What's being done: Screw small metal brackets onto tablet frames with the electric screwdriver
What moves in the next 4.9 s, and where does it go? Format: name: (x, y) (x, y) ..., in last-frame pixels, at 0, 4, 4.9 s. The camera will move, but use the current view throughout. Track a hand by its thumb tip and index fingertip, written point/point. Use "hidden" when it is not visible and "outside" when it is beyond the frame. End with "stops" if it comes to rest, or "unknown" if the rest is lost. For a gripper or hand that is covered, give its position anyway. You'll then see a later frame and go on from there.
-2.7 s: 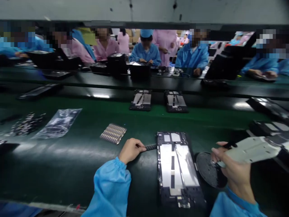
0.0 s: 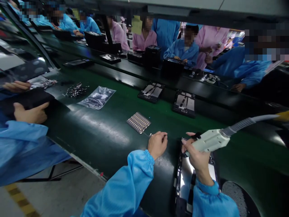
white electric screwdriver: (209, 142) outside outside
black tablet frame with silver panels: (185, 102) (203, 183) (211, 191)
left hand: (165, 137)/(167, 135) (195, 213)/(207, 205) (180, 163)/(181, 148)
right hand: (183, 139)/(189, 135) (256, 184)/(258, 180) (252, 182)/(257, 179)

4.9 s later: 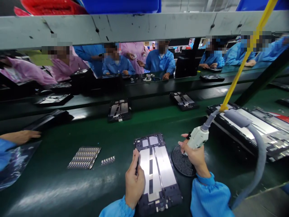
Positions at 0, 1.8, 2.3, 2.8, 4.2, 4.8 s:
white electric screwdriver: (197, 139) hidden hidden (176, 140) (142, 148) (156, 143)
short strip of metal brackets: (108, 160) (108, 160) (108, 160) (108, 160) (108, 160) (114, 162)
left hand: (140, 165)/(137, 151) outside (51, 183)/(57, 183) (142, 166)/(140, 169) (136, 164)/(136, 163) (112, 168)/(109, 163)

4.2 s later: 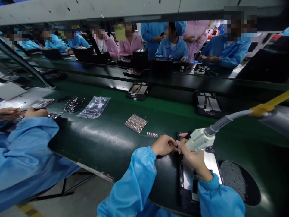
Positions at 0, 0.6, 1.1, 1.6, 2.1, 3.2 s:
white electric screwdriver: (199, 141) (224, 145) (261, 156) outside (271, 158) (205, 130)
short strip of metal brackets: (152, 134) (154, 137) (160, 139) (166, 141) (167, 140) hidden
left hand: (175, 149)/(176, 149) (152, 140)/(150, 135) (156, 140)/(156, 139) (173, 140)/(173, 137) (175, 140)/(172, 140) (173, 140)/(176, 137)
right hand: (178, 139)/(181, 137) (189, 140)/(191, 146) (228, 150)/(230, 142) (249, 156)/(259, 156) (238, 149)/(245, 147) (182, 131)/(187, 126)

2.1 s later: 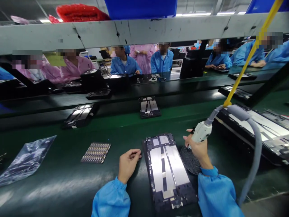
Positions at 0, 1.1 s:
white electric screwdriver: (201, 133) (154, 133)
right hand: (184, 135)/(188, 132) (139, 142)/(143, 134)

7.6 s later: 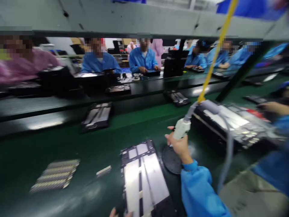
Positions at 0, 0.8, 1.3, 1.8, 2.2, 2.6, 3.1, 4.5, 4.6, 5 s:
white electric screwdriver: (181, 130) (140, 144) (130, 149) (130, 150) (127, 152) (129, 158) (175, 133) (138, 141) (129, 144) (132, 142)
short strip of metal brackets: (104, 171) (104, 171) (104, 171) (104, 171) (104, 171) (104, 171) (107, 173) (99, 171) (98, 171) hidden
right hand: (164, 135)/(167, 129) (114, 162)/(120, 147) (108, 166)/(113, 151) (106, 168)/(112, 151) (106, 169)/(109, 157) (106, 173)/(108, 170) (151, 143)/(157, 136) (116, 156)/(122, 145) (109, 159)/(115, 147) (110, 157)/(117, 147)

